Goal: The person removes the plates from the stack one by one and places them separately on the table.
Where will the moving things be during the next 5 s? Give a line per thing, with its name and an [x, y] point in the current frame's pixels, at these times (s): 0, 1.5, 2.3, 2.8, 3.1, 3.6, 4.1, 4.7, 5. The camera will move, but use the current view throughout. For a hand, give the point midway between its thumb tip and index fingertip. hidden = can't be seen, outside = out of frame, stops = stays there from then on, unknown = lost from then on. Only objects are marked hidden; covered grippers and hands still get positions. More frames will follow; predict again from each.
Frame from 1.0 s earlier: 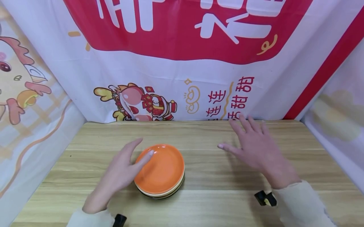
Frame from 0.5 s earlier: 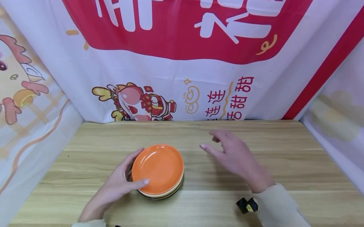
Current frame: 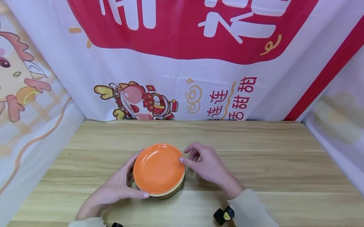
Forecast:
orange plate: [159, 168] [159, 168] [160, 168] [159, 168] [159, 168] [159, 167] [166, 162] [172, 149] [179, 141]
right hand: [180, 156] [179, 158] [180, 158] [178, 158] [179, 159] [179, 157] [183, 151] [190, 144] [196, 139]

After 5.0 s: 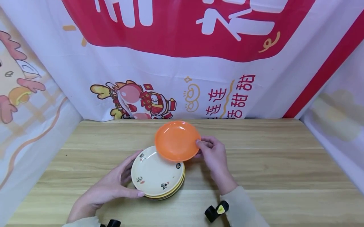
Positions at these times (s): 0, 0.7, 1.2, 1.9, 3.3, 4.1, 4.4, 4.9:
orange plate: [177, 141] [189, 136] [188, 137] [185, 136] stops
right hand: [195, 139] [203, 137] [202, 138] [198, 140] [198, 145] [187, 158] [184, 160] [181, 163]

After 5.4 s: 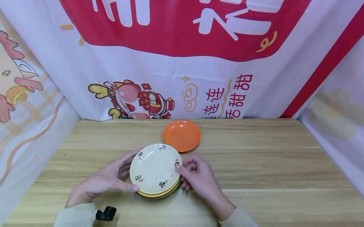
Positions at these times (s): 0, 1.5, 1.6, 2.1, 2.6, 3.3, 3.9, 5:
cream plate with small printed motifs: [156, 168] [156, 169] [156, 168] [157, 169] [159, 170] [160, 169] [161, 168] [166, 162]
right hand: [176, 165] [175, 166] [175, 166] [176, 166] [177, 165] [178, 163] [178, 162] [184, 158]

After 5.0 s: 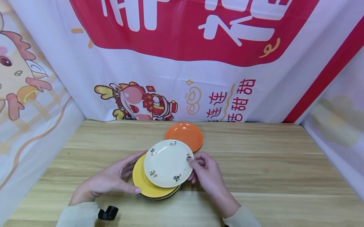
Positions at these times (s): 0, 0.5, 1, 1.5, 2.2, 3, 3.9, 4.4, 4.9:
cream plate with small printed motifs: [169, 163] [170, 162] [174, 158] [180, 154] [206, 140] [222, 137] [231, 137] [228, 138] [227, 139]
right hand: [186, 160] [187, 159] [191, 156] [197, 154] [221, 143] [236, 143] [241, 146] [237, 148] [236, 149]

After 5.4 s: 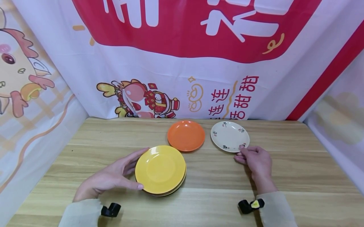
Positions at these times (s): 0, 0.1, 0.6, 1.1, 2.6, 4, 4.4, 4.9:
right hand: [238, 147] [239, 147] [223, 146] [202, 154] [182, 165] [180, 166] [181, 165] [183, 163]

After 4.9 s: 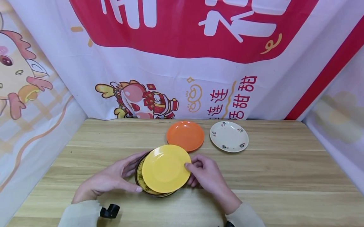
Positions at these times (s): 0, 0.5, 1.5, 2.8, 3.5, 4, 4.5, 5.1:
plain yellow plate: [167, 168] [168, 168] [169, 168] [171, 168] [172, 166] [177, 162] [204, 143] [231, 136]
right hand: [183, 164] [184, 162] [185, 161] [186, 160] [187, 159] [192, 155] [219, 142] [245, 138]

